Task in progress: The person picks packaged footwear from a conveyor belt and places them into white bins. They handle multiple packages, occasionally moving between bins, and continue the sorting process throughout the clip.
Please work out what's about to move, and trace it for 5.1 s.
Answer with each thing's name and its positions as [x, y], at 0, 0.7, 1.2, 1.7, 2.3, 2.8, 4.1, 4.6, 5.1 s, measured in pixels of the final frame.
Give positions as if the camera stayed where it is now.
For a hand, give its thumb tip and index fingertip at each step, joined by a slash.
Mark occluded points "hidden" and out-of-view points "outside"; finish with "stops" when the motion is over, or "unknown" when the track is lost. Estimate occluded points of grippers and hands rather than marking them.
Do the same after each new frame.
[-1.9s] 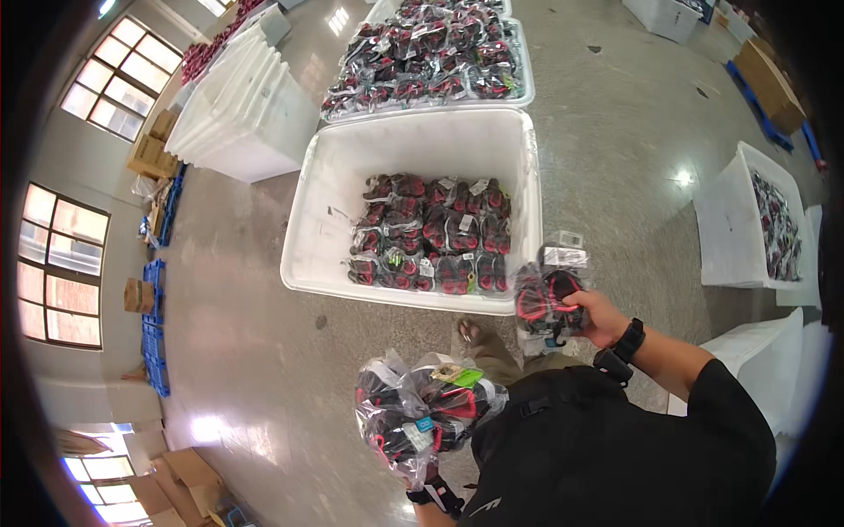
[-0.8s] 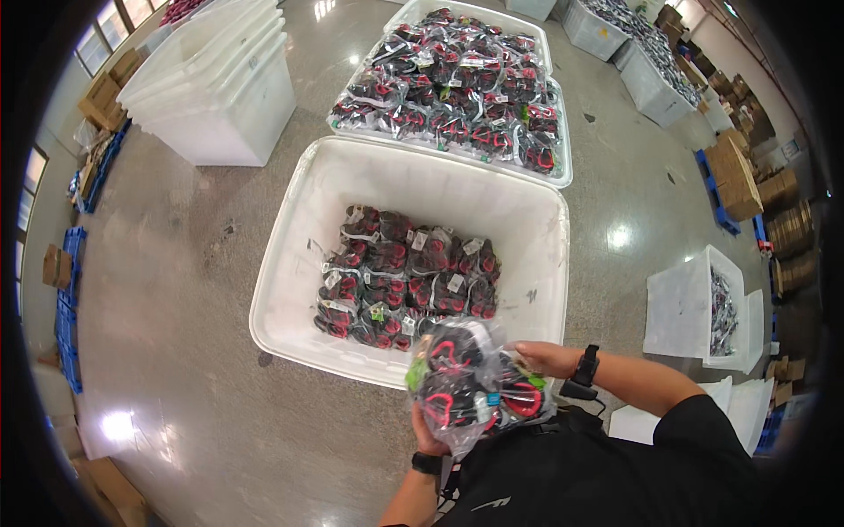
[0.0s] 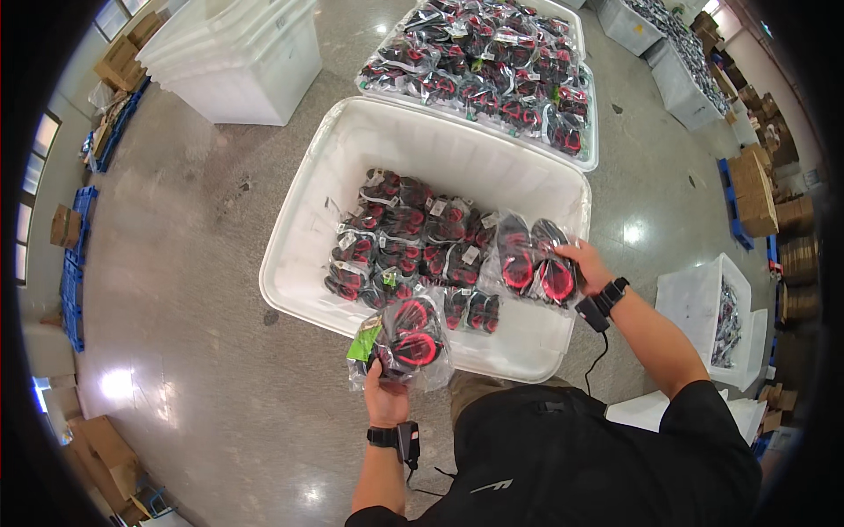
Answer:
bagged black and red shoes: [534, 261] [542, 265] [486, 253] [449, 248] [449, 248] [449, 248] hidden hidden hidden
bagged black and red shoes with green tag: [401, 343] [413, 367] [415, 392] [436, 374] [436, 291] [436, 291] hidden hidden hidden
left hand: [377, 362]/[383, 344] [394, 383]/[390, 369] [401, 402]/[396, 387] [428, 373]/[421, 359] [380, 393]/[380, 389] [506, 486]/[509, 481] [594, 523]/[591, 519] outside outside
right hand: [557, 249]/[549, 241] [560, 249]/[550, 243] [512, 225]/[505, 204] [543, 252]/[544, 244] [573, 292]/[570, 282] [531, 339]/[526, 335] outside outside outside

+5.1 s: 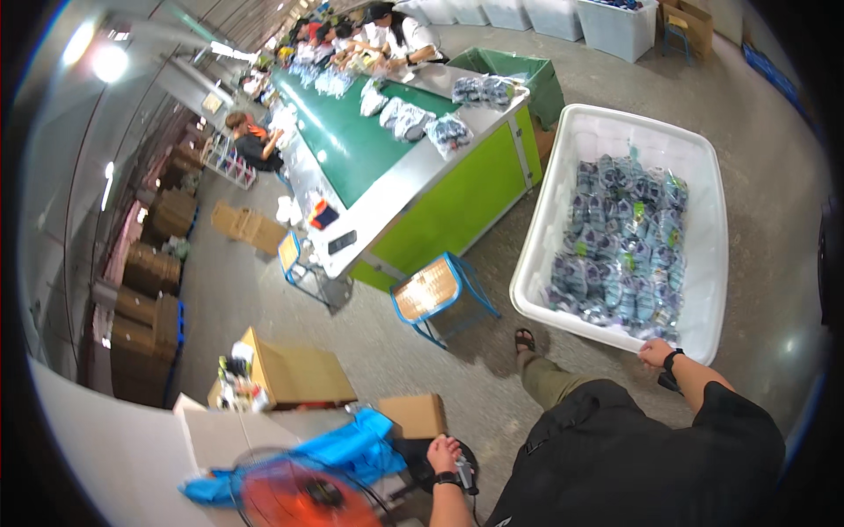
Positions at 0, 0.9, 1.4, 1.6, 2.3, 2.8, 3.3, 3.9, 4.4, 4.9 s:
bagged light blue and purple shoes: [413, 124] [413, 124] [418, 123] [413, 122] [408, 156] [403, 131] [496, 121] [539, 127] [541, 147] [545, 134]
left hand: [442, 437]/[445, 438] [401, 210]/[399, 213] [418, 139]/[402, 134] [418, 137]/[402, 132] [391, 178]/[390, 183] [384, 141]/[393, 147] [478, 112]/[486, 122] [526, 122]/[530, 134] [531, 129]/[540, 141] [532, 143]/[537, 150]
right hand: [640, 354]/[641, 357] [600, 305]/[601, 305] [551, 255]/[557, 259] [546, 233]/[553, 237] [515, 165]/[522, 165] [486, 133]/[494, 136] [516, 122]/[529, 125] [570, 162]/[565, 173] [568, 171]/[558, 179] [538, 141]/[556, 143]

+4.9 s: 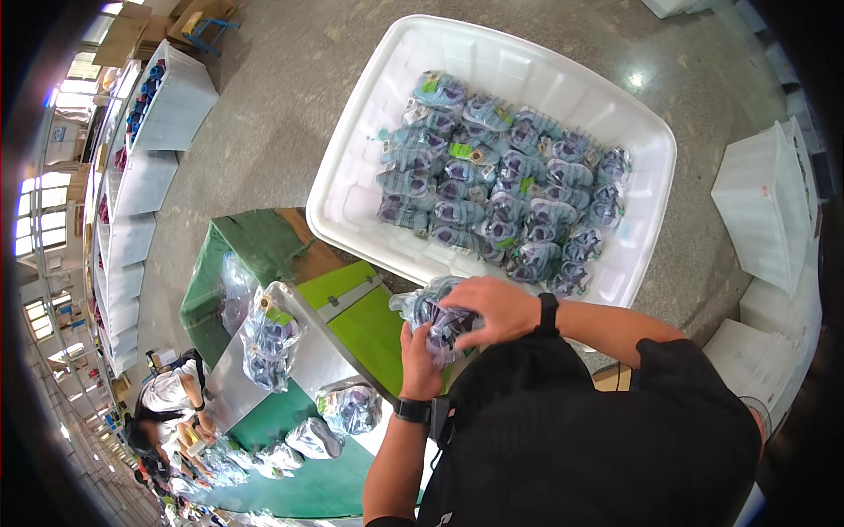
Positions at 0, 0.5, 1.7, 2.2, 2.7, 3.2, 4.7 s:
bagged light blue and purple shoes: [438, 316] [473, 322] [472, 260] [462, 151] stops
bagged light blue and purple shoes: [314, 439] [314, 439] [314, 439] [314, 439] [339, 416] [340, 418] [340, 428]
left hand: [424, 326]/[426, 314] [431, 331]/[438, 299] [433, 321]/[442, 313] [382, 409]/[383, 400] [352, 439]/[350, 442] [346, 430]/[338, 436] [338, 459]/[337, 446]
right hand: [461, 337]/[451, 298] [476, 265]/[472, 268] [496, 278]/[479, 253] [501, 210]/[494, 192] [510, 268]/[511, 258] [493, 298]/[492, 285] [401, 357]/[398, 342]

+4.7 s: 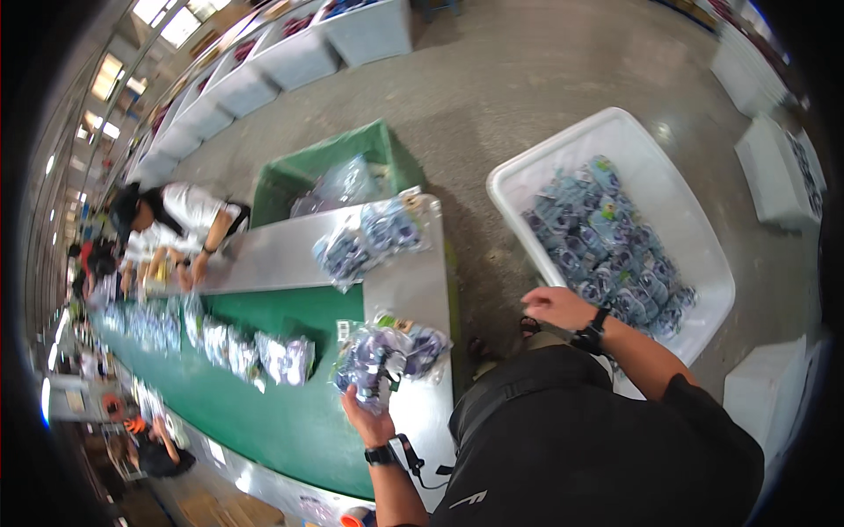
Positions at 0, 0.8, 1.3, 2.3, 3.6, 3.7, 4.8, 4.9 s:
bagged light blue and purple shoes: [371, 362] [611, 272] [594, 237] stops
bagged light blue and purple shoes: [285, 357] [285, 357] [285, 357] [315, 350] [385, 402] [388, 399] [585, 291] [625, 275]
left hand: [353, 387]/[356, 376] [466, 357]/[453, 347] [417, 401]/[407, 395] [324, 359]/[297, 351] [392, 420]/[367, 424] [390, 417]/[368, 423] [523, 344]/[510, 321] [498, 359]/[485, 341]
right hand: [530, 313]/[526, 303] [620, 276]/[627, 257] [613, 247]/[621, 238] [609, 311]/[609, 304] [571, 313]/[572, 308] [574, 318]/[574, 311] [604, 293]/[605, 276] [634, 283]/[645, 261]

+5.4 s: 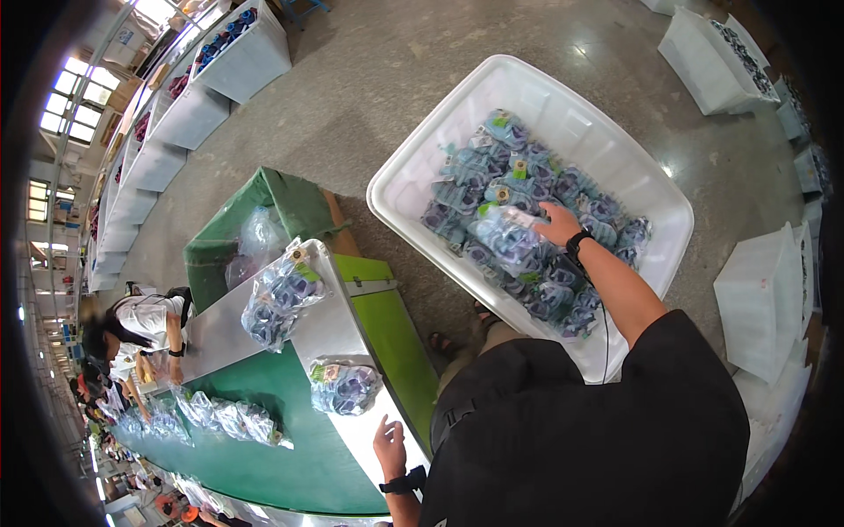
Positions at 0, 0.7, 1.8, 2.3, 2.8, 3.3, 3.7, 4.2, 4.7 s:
bagged light blue and purple shoes: [509, 233] [490, 230] stops
bagged light blue and purple shoes: [261, 426] [261, 426] [278, 412] [294, 411] [343, 436] [348, 438] [314, 416] [466, 267] [490, 168]
left hand: [398, 424]/[386, 415] [383, 428]/[375, 421] [284, 425]/[269, 429] [290, 416]/[277, 421] [351, 450]/[338, 452] [348, 455]/[338, 455] [319, 435]/[299, 419] [399, 360]/[388, 339] [377, 418]/[365, 410]
right hand: [536, 226]/[544, 203] [555, 283]/[562, 275] [564, 310]/[566, 302] [547, 329]/[548, 318] [529, 321]/[531, 311] [468, 325]/[467, 313] [393, 364]/[387, 347] [493, 264]/[496, 235] [500, 182]/[504, 153]

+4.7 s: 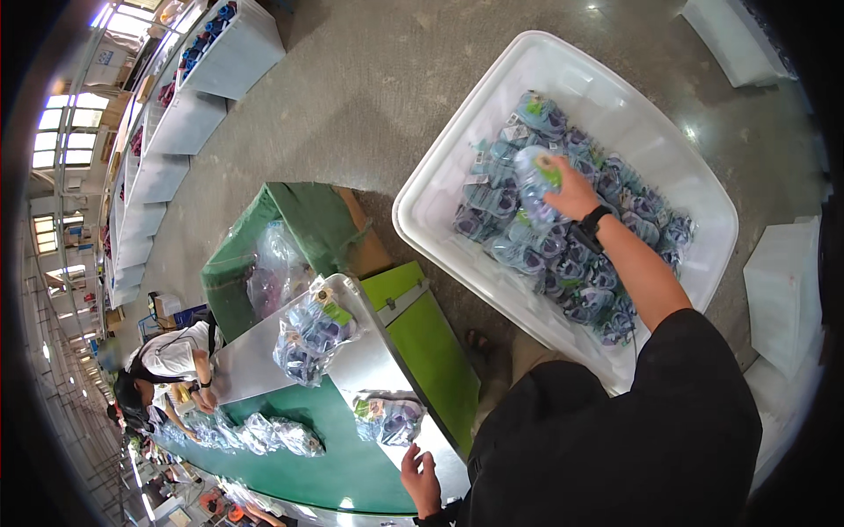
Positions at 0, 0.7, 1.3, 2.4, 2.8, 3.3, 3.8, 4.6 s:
bagged light blue and purple shoes: [538, 183] [470, 215] hidden hidden hidden hidden [481, 217] [481, 217]
bagged light blue and purple shoes: [298, 437] [298, 437] [298, 437] [327, 410] [376, 439] [368, 448] [462, 434] [638, 318]
left hand: [429, 455]/[415, 445] [458, 478]/[448, 468] [396, 454]/[391, 450] [335, 420]/[330, 419] [376, 454]/[371, 447] [373, 468]/[368, 455] [444, 445]/[430, 418] [482, 409]/[476, 396]
right hand: [547, 196]/[551, 159] [499, 249]/[490, 235] [561, 251]/[559, 238] [592, 332]/[592, 315] [585, 338]/[583, 327] [534, 365]/[529, 351] [503, 458]/[473, 451] [628, 333]/[629, 312]

